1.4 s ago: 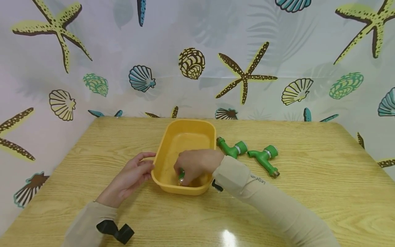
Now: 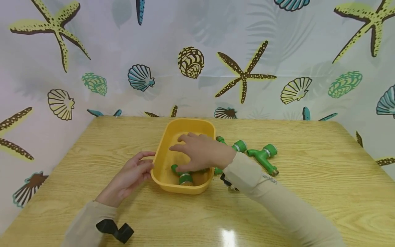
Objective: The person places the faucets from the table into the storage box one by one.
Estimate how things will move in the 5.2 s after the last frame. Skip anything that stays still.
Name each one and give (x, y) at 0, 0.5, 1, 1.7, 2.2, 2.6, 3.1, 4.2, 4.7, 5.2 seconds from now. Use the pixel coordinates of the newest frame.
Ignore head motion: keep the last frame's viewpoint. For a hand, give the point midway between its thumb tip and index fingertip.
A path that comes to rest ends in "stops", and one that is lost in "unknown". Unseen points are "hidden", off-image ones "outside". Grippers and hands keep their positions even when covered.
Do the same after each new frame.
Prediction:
right hand: (175, 157) (186, 140) (203, 135) (225, 129) (229, 131) (236, 135) (246, 135) (252, 139) (252, 142) (252, 148)

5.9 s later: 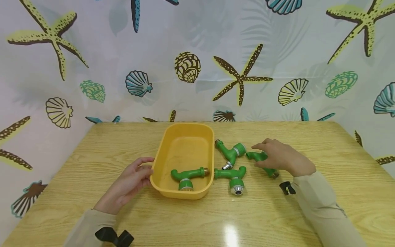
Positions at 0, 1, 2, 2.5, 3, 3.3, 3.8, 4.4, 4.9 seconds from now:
right hand: (251, 155) (259, 159) (258, 152) (257, 154) (259, 155) (259, 157) (257, 158) (252, 149) (252, 155)

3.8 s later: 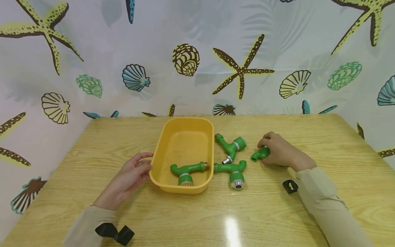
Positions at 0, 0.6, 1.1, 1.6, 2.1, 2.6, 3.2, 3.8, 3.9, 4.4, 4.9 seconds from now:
right hand: (258, 153) (253, 144) (252, 149) (253, 149) (252, 151) (252, 153) (252, 155) (252, 154) stops

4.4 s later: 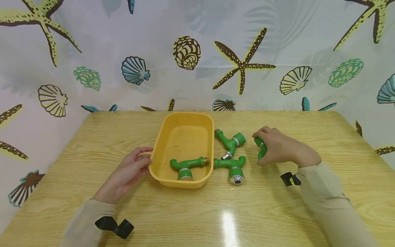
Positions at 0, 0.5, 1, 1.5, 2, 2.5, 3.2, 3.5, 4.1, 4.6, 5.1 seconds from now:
green faucet: (262, 148) (263, 146) (263, 145) (263, 144) (259, 142) (256, 141) (252, 143) (250, 143) (241, 143) (237, 142) (232, 142)
right hand: (252, 148) (253, 148) (252, 147) (251, 146) (247, 144) (245, 142) (239, 144) (238, 144) (230, 144) (226, 143) (221, 143)

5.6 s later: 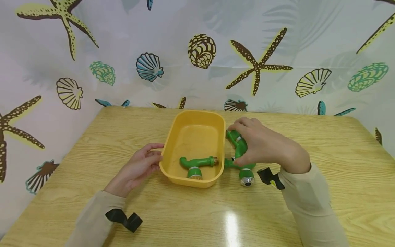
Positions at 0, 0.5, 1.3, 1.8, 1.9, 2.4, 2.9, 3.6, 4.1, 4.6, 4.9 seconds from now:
green faucet: (241, 145) (238, 146) (229, 146) (225, 146) (224, 146) (217, 147) (211, 150) (204, 153) (202, 154) stops
right hand: (230, 145) (228, 146) (221, 145) (217, 146) (215, 146) (210, 149) (204, 151) (196, 154) (194, 156) stops

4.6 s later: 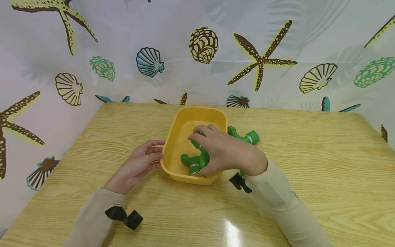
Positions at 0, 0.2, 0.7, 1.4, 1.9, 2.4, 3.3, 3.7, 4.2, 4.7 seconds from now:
green faucet: (203, 153) (203, 154) (201, 155) (196, 157) (196, 158) (198, 159) (195, 149) stops
right hand: (196, 154) (196, 154) (193, 154) (189, 157) (190, 160) (192, 161) (197, 156) (196, 152) (199, 144) (217, 136)

